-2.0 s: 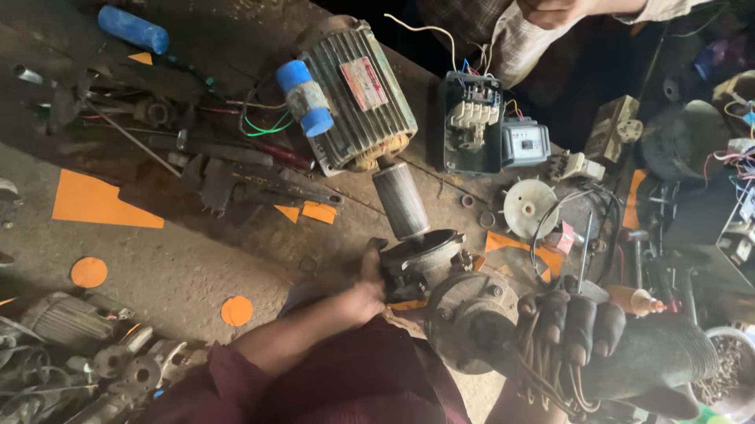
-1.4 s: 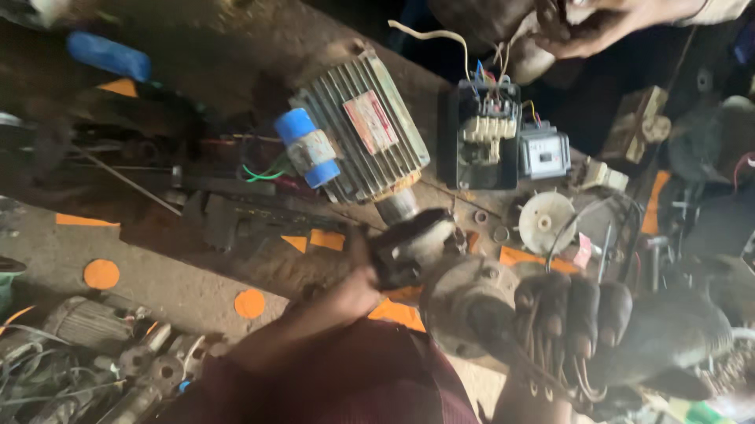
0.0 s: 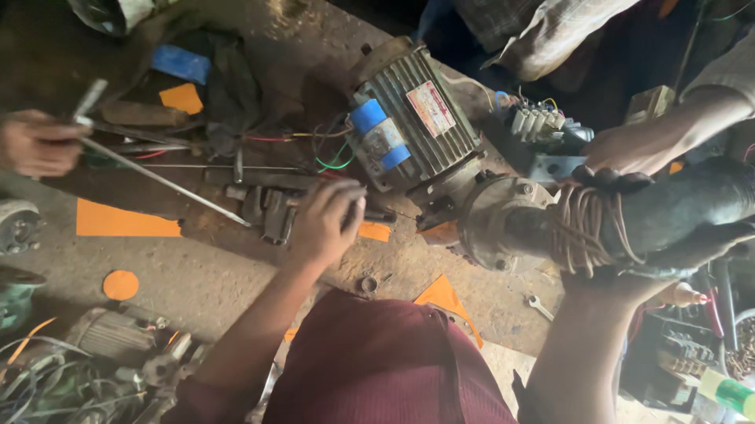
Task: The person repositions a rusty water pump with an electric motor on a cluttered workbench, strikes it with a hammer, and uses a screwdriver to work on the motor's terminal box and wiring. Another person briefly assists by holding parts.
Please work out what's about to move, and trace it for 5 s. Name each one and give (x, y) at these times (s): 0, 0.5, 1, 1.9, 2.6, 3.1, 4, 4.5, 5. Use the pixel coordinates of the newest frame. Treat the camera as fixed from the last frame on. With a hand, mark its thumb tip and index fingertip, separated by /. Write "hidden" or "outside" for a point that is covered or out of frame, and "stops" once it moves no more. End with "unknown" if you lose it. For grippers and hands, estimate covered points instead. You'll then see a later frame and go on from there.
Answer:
rusty pump head with elbow pipe and coiled cord: (554, 230) (540, 227) (532, 234) (542, 239) (570, 232) (572, 231) (569, 231) (548, 245) (556, 264)
ribbed electric motor with blue capacitor: (415, 120) (415, 120) (415, 120) (415, 120) (415, 120) (415, 120) (415, 120) (400, 128) (397, 153)
dark metal bearing puller: (281, 212) (269, 210) (271, 209) (297, 226) (237, 207) (168, 174) (185, 172) stops
left hand: (362, 202)/(359, 193) (352, 210)/(335, 174) (323, 203)/(317, 190) (285, 154)/(280, 144) (329, 206)/(323, 181) (270, 160)/(266, 150) (334, 197)/(324, 189) (370, 47)/(370, 54) (330, 94)/(347, 88)
right hand: (729, 230)/(655, 170) (533, 234)/(594, 218) (618, 272)/(596, 228) (631, 297)/(597, 213) (660, 279)/(616, 198) (659, 279)/(618, 200) (610, 246)/(612, 206) (581, 268)/(585, 230) (596, 276)/(591, 240)

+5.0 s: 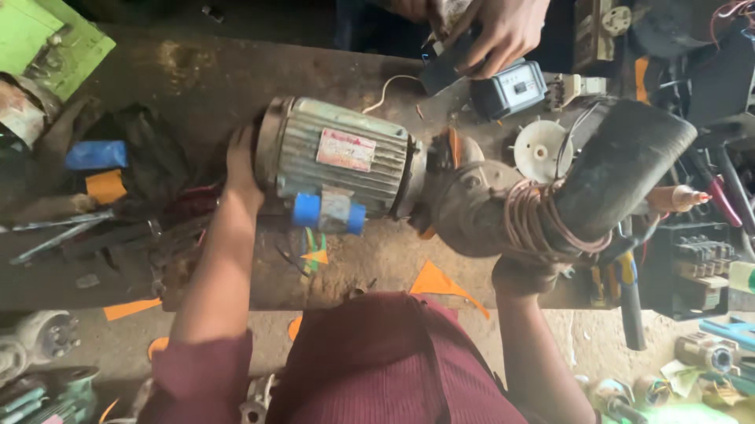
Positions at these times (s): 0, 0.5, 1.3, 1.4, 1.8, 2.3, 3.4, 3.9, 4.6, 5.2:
rusty pump head with elbow pipe and coiled cord: (519, 218) (477, 95) (374, 51) (372, 42) (246, 172) (290, 131) (254, 137) (244, 142) (229, 150) (251, 140)
ribbed electric motor with blue capacitor: (340, 155) (325, 220) (337, 244) (348, 238) (406, 240) (401, 257) (436, 251) (442, 250) stops
ball-peen hammer: (630, 297) (630, 297) (630, 297) (630, 297) (630, 297) (630, 297) (630, 297) (630, 297) (629, 251) (664, 252)
left hand: (251, 124)/(267, 111) (250, 265)/(258, 239) (370, 339)/(368, 299) (390, 330)/(391, 295) (471, 306)/(478, 295) (263, 208)/(231, 190) (205, 116)/(174, 105) unknown
right hand: (559, 219)/(548, 182) (537, 101)/(531, 44) (353, 93)/outside (343, 69)/outside (269, 192)/(228, 117) (295, 158)/(281, 91) (490, 229)/(492, 221) (545, 248)/(560, 227) (601, 254)/(622, 251) (654, 266)/(683, 272)

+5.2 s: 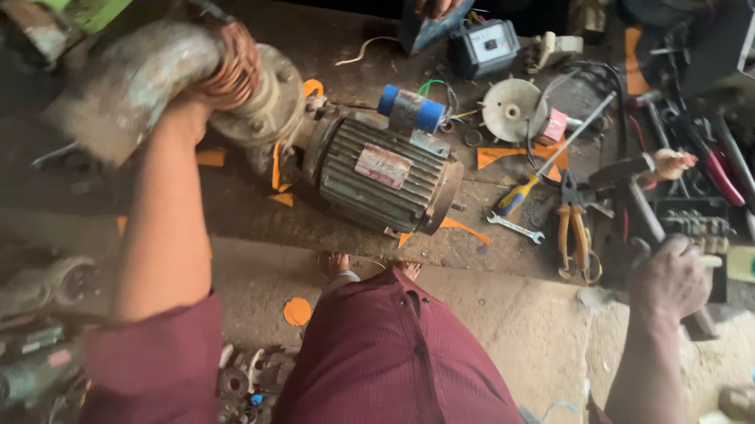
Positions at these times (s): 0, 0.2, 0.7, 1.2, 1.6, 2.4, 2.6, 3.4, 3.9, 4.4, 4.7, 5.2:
rusty pump head with elbow pipe and coiled cord: (230, 77) (226, 90) (195, 96) (189, 92) (199, 91) (187, 91) (190, 91) (197, 95) (201, 96) (219, 101) (241, 98) (275, 97)
ball-peen hammer: (649, 224) (684, 229) (545, 298) (476, 277) (564, 274) (497, 239) (576, 288) (469, 243) (548, 252) (529, 245) (491, 236) (503, 240)
left hand: (196, 51)/(189, 48) (194, 62)/(189, 58) (192, 56)/(187, 51) (191, 52)/(187, 46) (183, 57)/(181, 50) (182, 63)/(181, 56) (182, 67)/(181, 60) (189, 77)/(190, 69) (189, 70)/(192, 62) (204, 90)/(213, 82) (181, 99)/(198, 81) (215, 131)/(230, 119)
right hand: (640, 241)/(673, 250) (670, 263)/(685, 269) (522, 315)/(535, 300) (448, 289)/(455, 274) (538, 256)/(534, 249) (474, 256)/(485, 240) (546, 302)/(560, 300) (462, 239)/(459, 240) (509, 248)/(512, 250) (507, 259)/(515, 252) (478, 250)/(496, 238) (491, 248)/(508, 221)

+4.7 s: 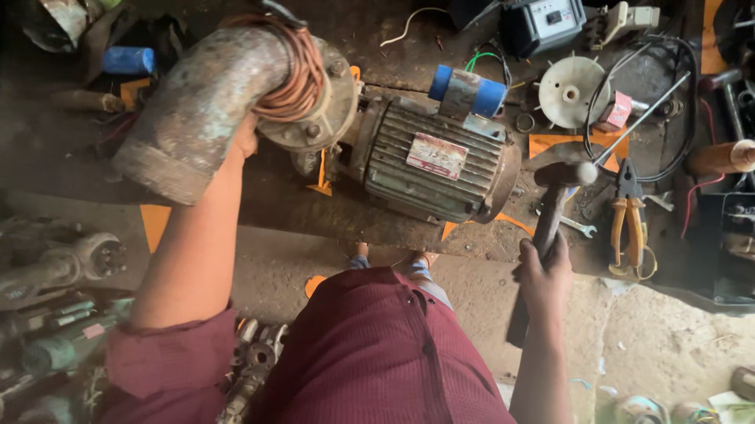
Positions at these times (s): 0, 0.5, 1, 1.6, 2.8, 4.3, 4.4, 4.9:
rusty pump head with elbow pipe and coiled cord: (277, 80) (312, 78) (285, 92) (266, 105) (291, 80) stops
ribbed electric motor with blue capacitor: (434, 159) (445, 159) (431, 166) (420, 171) (445, 158) stops
ball-peen hammer: (546, 233) (552, 235) (566, 240) stops
left hand: (215, 82)/(231, 61) (248, 116)/(262, 101) (285, 127)/(294, 103) (268, 148)/(276, 134) (366, 214)/(355, 206) (321, 228)/(310, 216) (308, 228)/(298, 218) (273, 149)/(251, 131)
right hand: (526, 245)/(546, 232) (537, 241)/(558, 214) (510, 253)/(522, 248) (534, 244)/(549, 232) (554, 170)/(558, 154) (561, 141)/(581, 118) (545, 173)/(560, 148) (530, 210)/(544, 182)

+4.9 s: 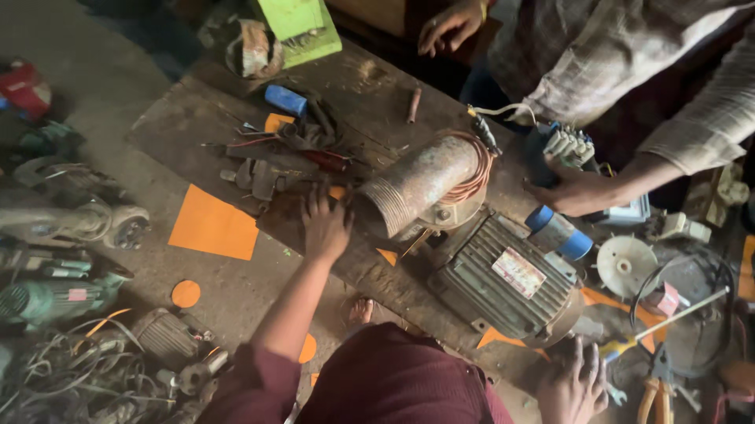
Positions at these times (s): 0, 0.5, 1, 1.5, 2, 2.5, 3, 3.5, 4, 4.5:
left hand: (353, 212)/(343, 190) (344, 165)/(325, 136) (366, 215)/(367, 194) (375, 201)/(384, 190) (371, 238)/(374, 223) (370, 230)/(366, 219) (343, 273)/(339, 261) (350, 282)/(347, 272) (355, 290)/(352, 280) (347, 271)/(341, 258)
right hand: (558, 359)/(578, 338) (561, 376)/(580, 349) (563, 372)/(581, 348) (566, 362)/(577, 340) (562, 362)/(577, 340) (566, 364)/(577, 342) (640, 356)/(635, 338) (668, 352)/(643, 328) (640, 369)/(620, 349) (548, 355)/(534, 351)

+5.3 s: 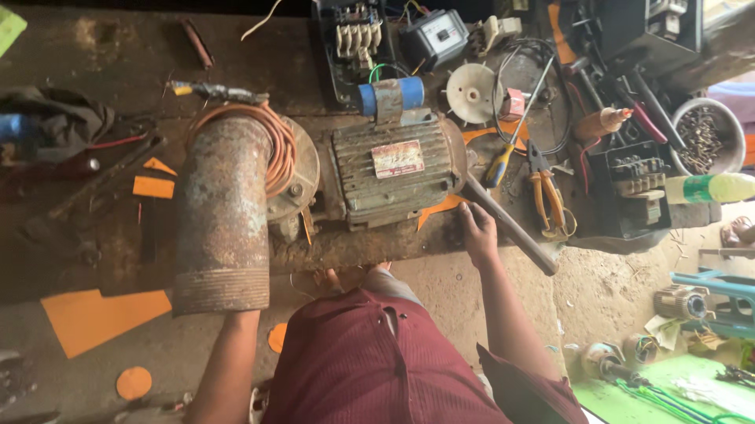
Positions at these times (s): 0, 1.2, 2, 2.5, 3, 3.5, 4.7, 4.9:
left hand: (251, 227)/(239, 210) (239, 237)/(219, 221) (256, 259)/(231, 248) (274, 248)/(251, 236) (273, 242)/(239, 231) (272, 248)/(240, 236) (254, 294)/(227, 285) (253, 293)/(229, 284)
right hand: (463, 206)/(456, 212) (464, 201)/(455, 209) (457, 191)/(444, 203) (450, 194)/(446, 203) (449, 195)/(445, 203) (449, 193)/(445, 201) (507, 41)/(457, 31) (494, 38)/(444, 30)

